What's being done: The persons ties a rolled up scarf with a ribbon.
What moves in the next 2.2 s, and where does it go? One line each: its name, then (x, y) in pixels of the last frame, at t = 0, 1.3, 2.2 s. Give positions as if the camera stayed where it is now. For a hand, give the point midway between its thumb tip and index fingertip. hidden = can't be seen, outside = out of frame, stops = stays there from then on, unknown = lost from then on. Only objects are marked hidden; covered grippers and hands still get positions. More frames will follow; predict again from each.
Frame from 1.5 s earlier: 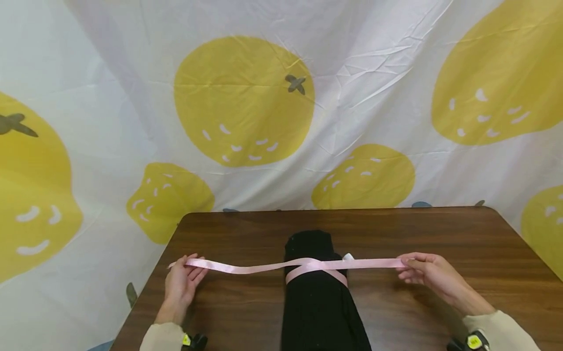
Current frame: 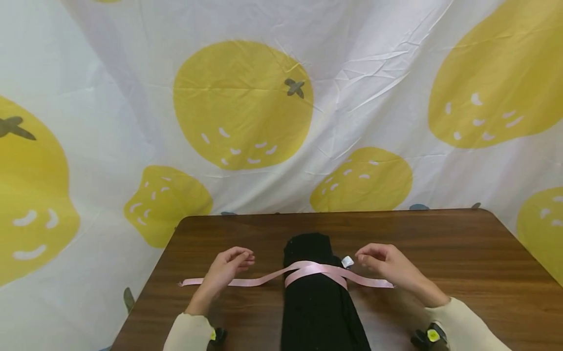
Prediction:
left hand: (256, 249) (298, 261) (297, 259)
right hand: (356, 253) (324, 261) (323, 263)

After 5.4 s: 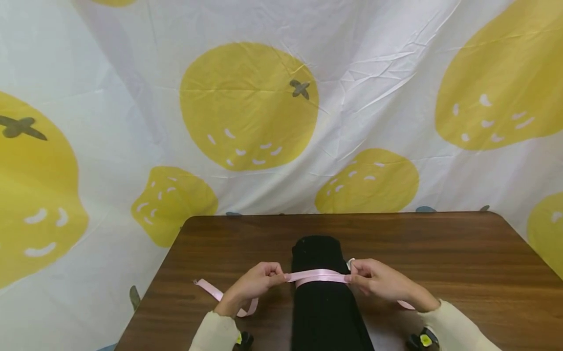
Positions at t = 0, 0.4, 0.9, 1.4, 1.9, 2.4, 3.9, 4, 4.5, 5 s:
left hand: (288, 274) (288, 276) (291, 279) (291, 280) (292, 281) (293, 280) (291, 269) (292, 268) (291, 262) (288, 254)
right hand: (351, 277) (353, 279) (353, 282) (353, 283) (352, 282) (350, 283) (348, 270) (348, 268) (347, 262) (347, 256)

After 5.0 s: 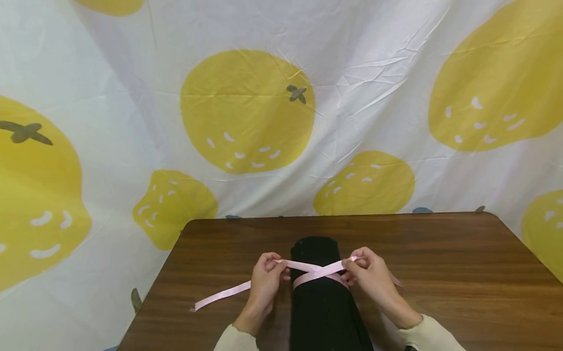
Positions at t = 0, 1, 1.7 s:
right hand: (345, 256) (344, 246) (335, 244)

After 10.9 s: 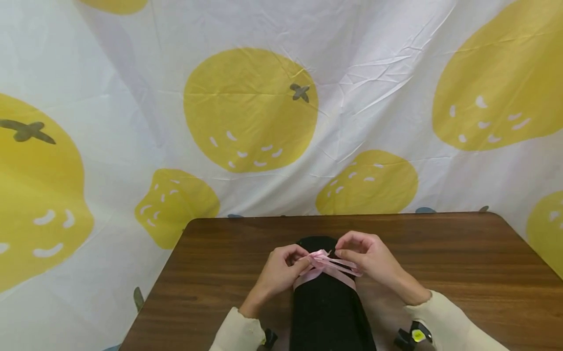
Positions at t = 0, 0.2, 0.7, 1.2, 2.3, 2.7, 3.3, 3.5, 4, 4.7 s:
right hand: (337, 247) (336, 249) (340, 253) (352, 246) (361, 249) (343, 255) (333, 258) (336, 256) (342, 256) unknown

